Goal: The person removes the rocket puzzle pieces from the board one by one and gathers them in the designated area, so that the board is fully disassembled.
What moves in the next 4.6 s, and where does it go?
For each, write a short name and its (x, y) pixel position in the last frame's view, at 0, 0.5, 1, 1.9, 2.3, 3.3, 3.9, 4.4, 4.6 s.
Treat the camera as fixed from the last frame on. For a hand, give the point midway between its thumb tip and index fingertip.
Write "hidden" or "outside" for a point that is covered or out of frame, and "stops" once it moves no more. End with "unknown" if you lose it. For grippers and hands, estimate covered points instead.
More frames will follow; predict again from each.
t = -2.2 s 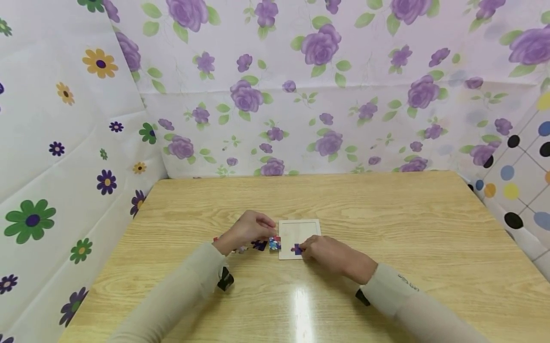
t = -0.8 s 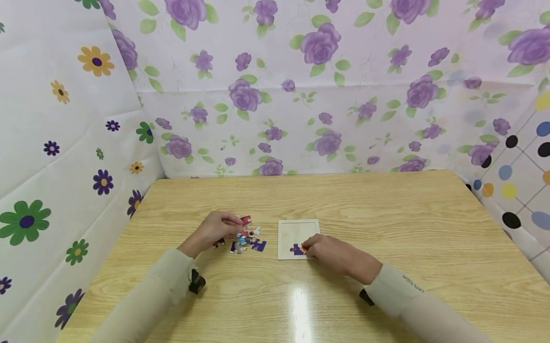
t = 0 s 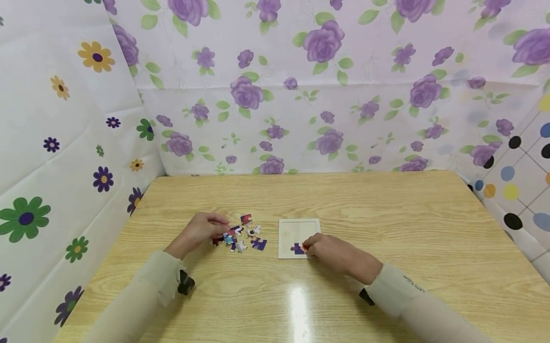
left hand: (228, 224) (221, 227) (237, 225) (285, 234) (293, 238) stops

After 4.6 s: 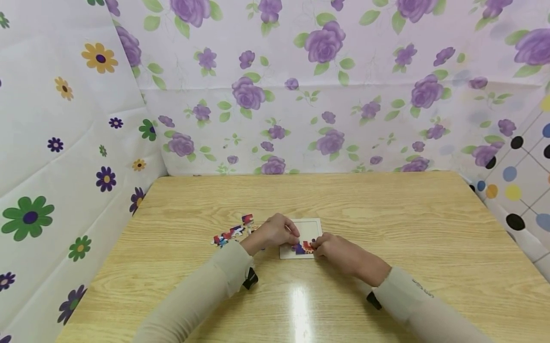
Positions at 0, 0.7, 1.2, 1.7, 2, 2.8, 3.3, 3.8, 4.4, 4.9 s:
purple and red puzzle piece: (302, 248) (286, 246) (270, 247) (255, 255) stops
left hand: (295, 238) (277, 236) (261, 238) (250, 244) (248, 241) (276, 235) (300, 236) (307, 238) (308, 238) (300, 235)

